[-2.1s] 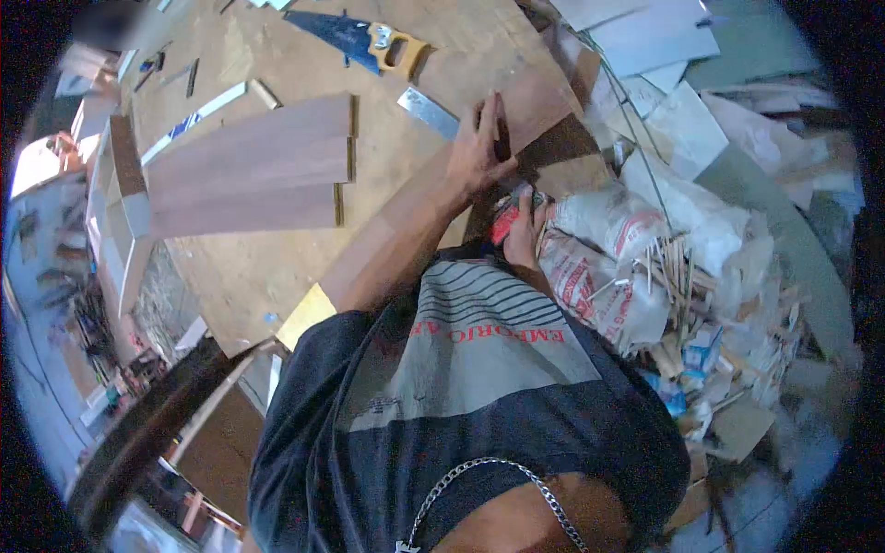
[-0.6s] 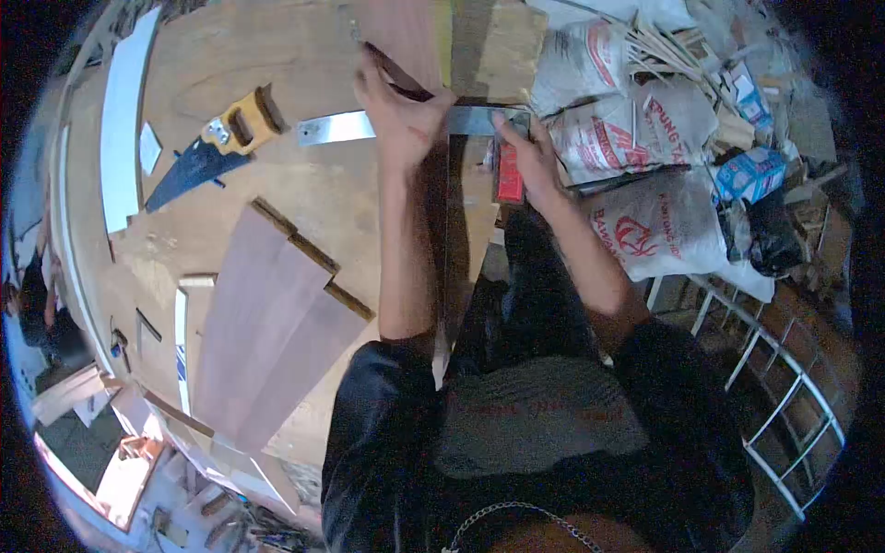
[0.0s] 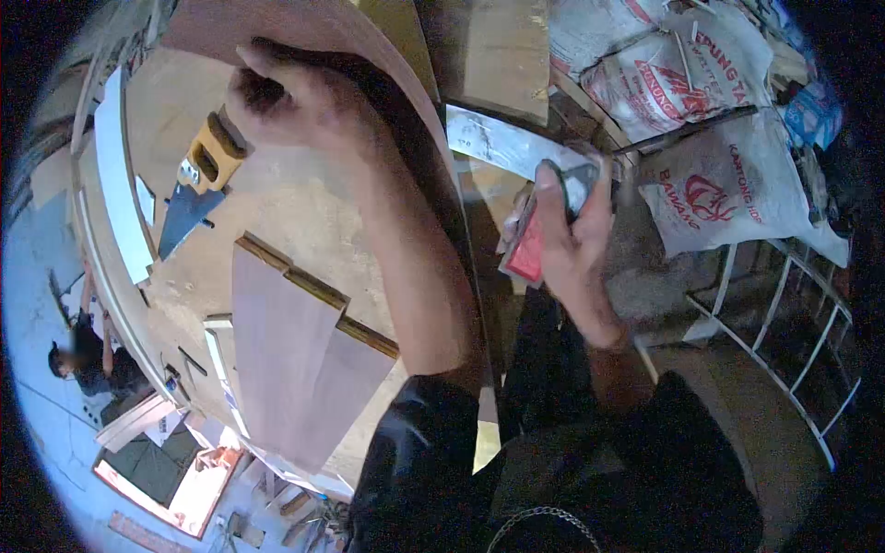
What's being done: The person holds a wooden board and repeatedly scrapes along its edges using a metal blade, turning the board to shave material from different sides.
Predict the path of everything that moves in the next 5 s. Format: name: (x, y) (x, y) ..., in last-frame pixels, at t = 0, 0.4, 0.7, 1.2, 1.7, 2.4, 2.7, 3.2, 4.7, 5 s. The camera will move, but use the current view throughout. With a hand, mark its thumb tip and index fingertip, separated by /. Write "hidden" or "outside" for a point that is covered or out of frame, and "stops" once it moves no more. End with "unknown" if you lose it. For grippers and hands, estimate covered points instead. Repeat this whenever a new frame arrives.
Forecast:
steel try square with red handle: (532, 159) (575, 244) (606, 256) (562, 40) (424, 62) (379, 97) (384, 96) (388, 107) (397, 111) (394, 122)
reddish-brown wood veneer strip: (384, 58) (390, 78) (378, 60) (357, 198) (378, 190) (396, 154) stops
left hand: (244, 44)/(269, 49) (227, 55)/(264, 48) (237, 56)/(267, 49) (311, 62)/(289, 72) (340, 40)/(303, 52) (282, 110)/(291, 112) (304, 100)/(304, 100) (305, 119)/(313, 125) (318, 150)/(320, 140) (316, 158)/(320, 153)
right hand: (542, 172)/(554, 159) (631, 307)/(652, 286) (733, 365)/(738, 351) (658, 94)/(654, 75) (567, 116)/(585, 95) (542, 87)/(577, 61) (540, 83)/(583, 68) (523, 62)/(558, 49) (521, 37)/(544, 11) (500, 31)/(526, 16)

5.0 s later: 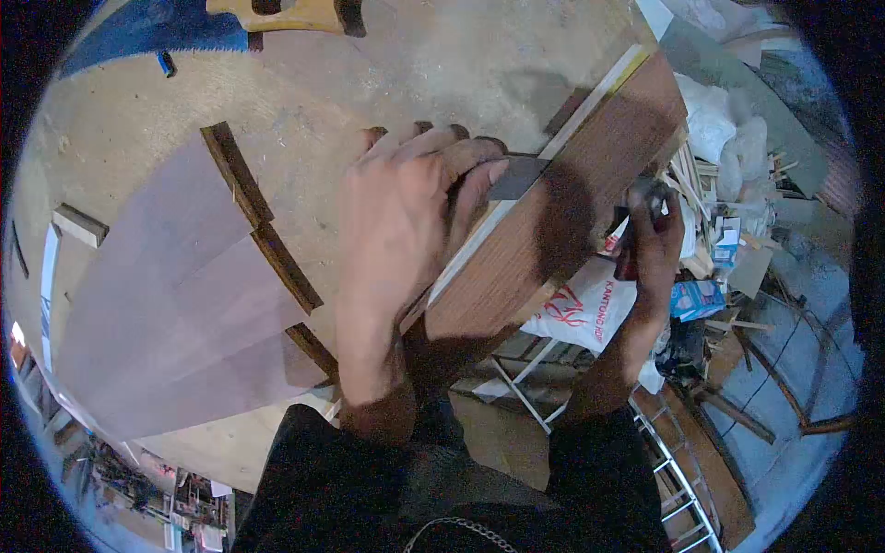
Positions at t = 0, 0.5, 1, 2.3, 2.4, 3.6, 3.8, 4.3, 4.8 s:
steel try square with red handle: (526, 177) (525, 185) (518, 181) (521, 183) (517, 189) (503, 234) (571, 308) (479, 255) (458, 286)
left hand: (492, 167)/(481, 155) (467, 201)/(476, 181) (462, 204)/(463, 188) (524, 163)/(504, 157) (520, 163)/(500, 158) (545, 213)/(526, 209) (560, 220)/(537, 213) (468, 298)/(446, 270) (428, 309)/(407, 301)
right hand: (634, 196)/(641, 190) (639, 172)/(652, 148) (663, 168)/(670, 148) (629, 252)/(605, 265) (627, 262)/(600, 273) (577, 313)/(570, 305) (570, 318)/(560, 302) (611, 231)/(625, 217) (586, 270)/(595, 264)

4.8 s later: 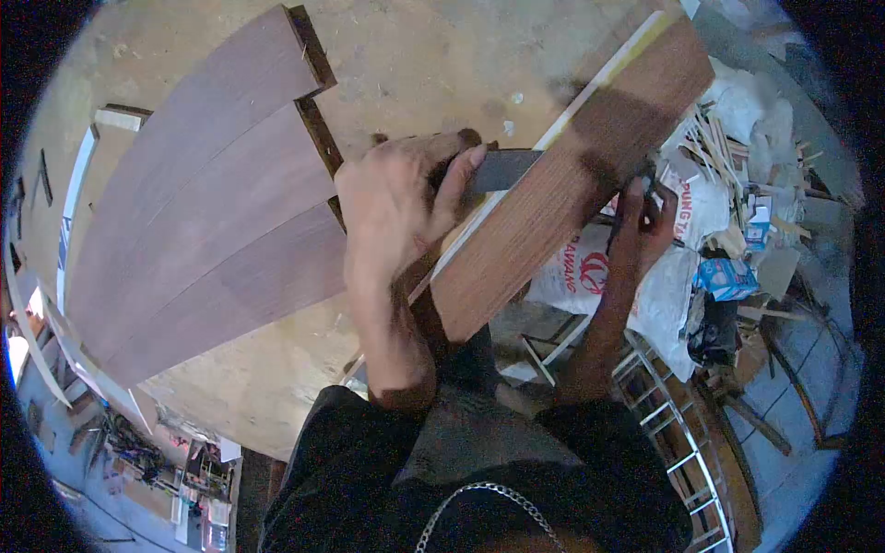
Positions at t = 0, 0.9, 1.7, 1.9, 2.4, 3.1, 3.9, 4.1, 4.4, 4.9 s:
steel try square with red handle: (512, 169) (559, 88) (569, 117) (577, 121) (583, 119) (591, 108) (580, 131) (568, 133) (555, 146) (585, 143)
left hand: (488, 156)/(463, 162) (536, 69)/(509, 76) (556, 84)/(523, 72) (555, 78)/(524, 61) (569, 108)/(562, 57) (615, 89)/(584, 63) (569, 116)/(543, 94) (562, 120)/(544, 108) (539, 139)/(533, 130) (602, 135)/(593, 110)
right hand: (634, 175)/(642, 176) (675, 105)/(684, 105) (661, 178)/(664, 178) (663, 189)/(664, 188) (663, 178)/(656, 175) (643, 205)/(635, 195) (666, 174)/(656, 167) (659, 171)/(644, 174) (658, 161)/(640, 165) (652, 218)/(637, 209)

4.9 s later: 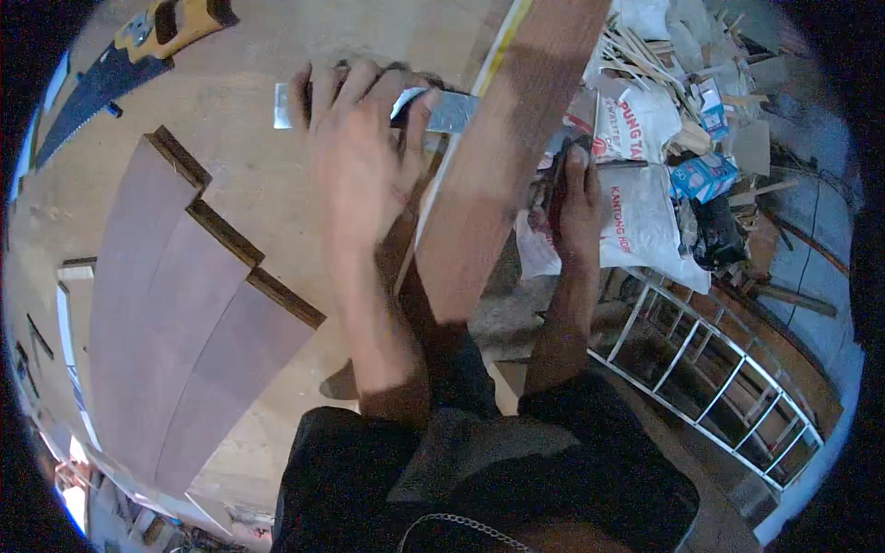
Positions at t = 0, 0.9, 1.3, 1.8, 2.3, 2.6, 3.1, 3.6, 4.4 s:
steel try square with red handle: (456, 113) (463, 135) (416, 133) (421, 151) (426, 159) (420, 162) (427, 190) (416, 207) (438, 205)
left hand: (441, 100)/(424, 81) (486, 99)/(450, 97) (394, 141)/(368, 136) (377, 158)/(360, 159) (412, 139)/(384, 128) (404, 140)/(378, 135) (376, 189)/(359, 192) (361, 200)/(351, 200) (405, 176)/(388, 165)
right hand: (574, 153)/(560, 150) (573, 183)/(558, 180) (550, 101)/(536, 115) (558, 113)/(544, 122) (544, 212)/(539, 208) (553, 189)/(539, 191) (550, 165)/(552, 152) (543, 164)/(543, 150) (549, 234)/(529, 229)

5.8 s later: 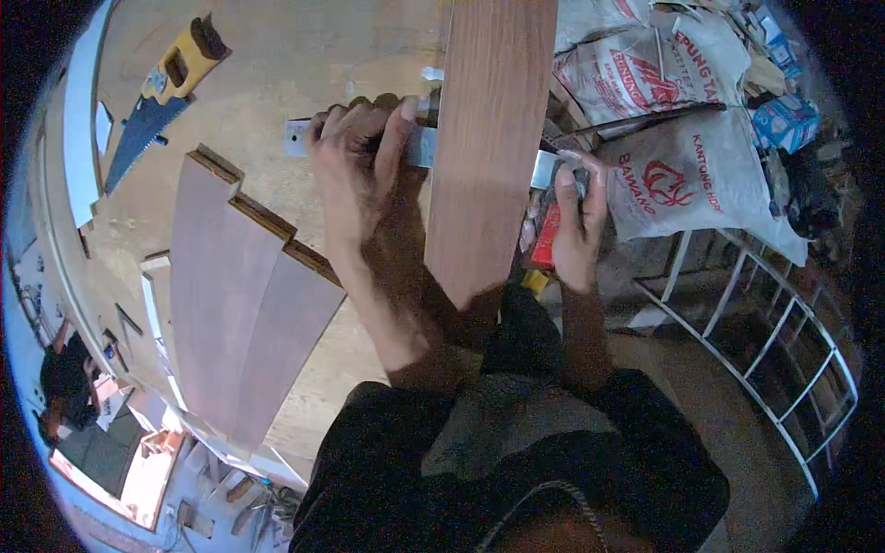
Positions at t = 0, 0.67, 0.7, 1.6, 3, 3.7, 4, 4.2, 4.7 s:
steel try square with red handle: (423, 147) (437, 158) (438, 160) (427, 177) (519, 156) (393, 161) (392, 165) (402, 181) (444, 156)
left hand: (422, 104)/(406, 107) (390, 174)/(384, 162) (389, 175)/(385, 161) (398, 178)/(385, 171) (397, 96)/(388, 131) (350, 160)/(341, 169) (340, 171)/(336, 177) (337, 189)/(343, 190) (274, 198)/(271, 194)
right hand: (566, 169)/(559, 152) (584, 136)/(584, 108) (585, 131)/(586, 103) (567, 150)/(569, 142) (533, 179)/(525, 176) (550, 123)/(544, 112) (537, 107)/(536, 101) (539, 104)/(553, 89) (565, 121)/(574, 92)

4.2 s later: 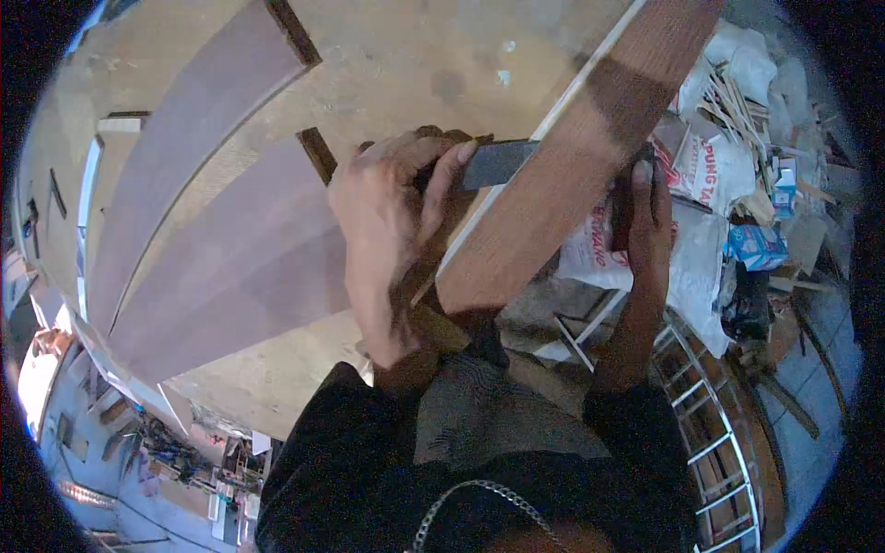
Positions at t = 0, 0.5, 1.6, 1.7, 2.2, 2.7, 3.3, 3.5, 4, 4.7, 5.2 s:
steel try square with red handle: (505, 162) (505, 150) (509, 146) (515, 146) (633, 173) (624, 180) (624, 194) (630, 195) (534, 159) (514, 169) (507, 149)
left hand: (487, 142)/(473, 143) (402, 103)/(382, 96) (461, 154)/(456, 138) (470, 148)/(457, 136) (589, 105)/(556, 100) (570, 98)/(535, 90) (602, 88)/(559, 94) (607, 88)/(566, 96) (522, 124)/(502, 123) (500, 150)/(486, 146) (481, 174)/(466, 146)
right hand: (642, 166)/(641, 155) (639, 184)/(644, 161) (648, 131)/(654, 114) (657, 128)/(658, 113) (632, 195)/(622, 188) (632, 209)/(633, 193) (631, 202)/(626, 195) (631, 198)/(627, 190) (643, 180)/(638, 171) (637, 159)/(638, 141) (645, 150)/(652, 132)

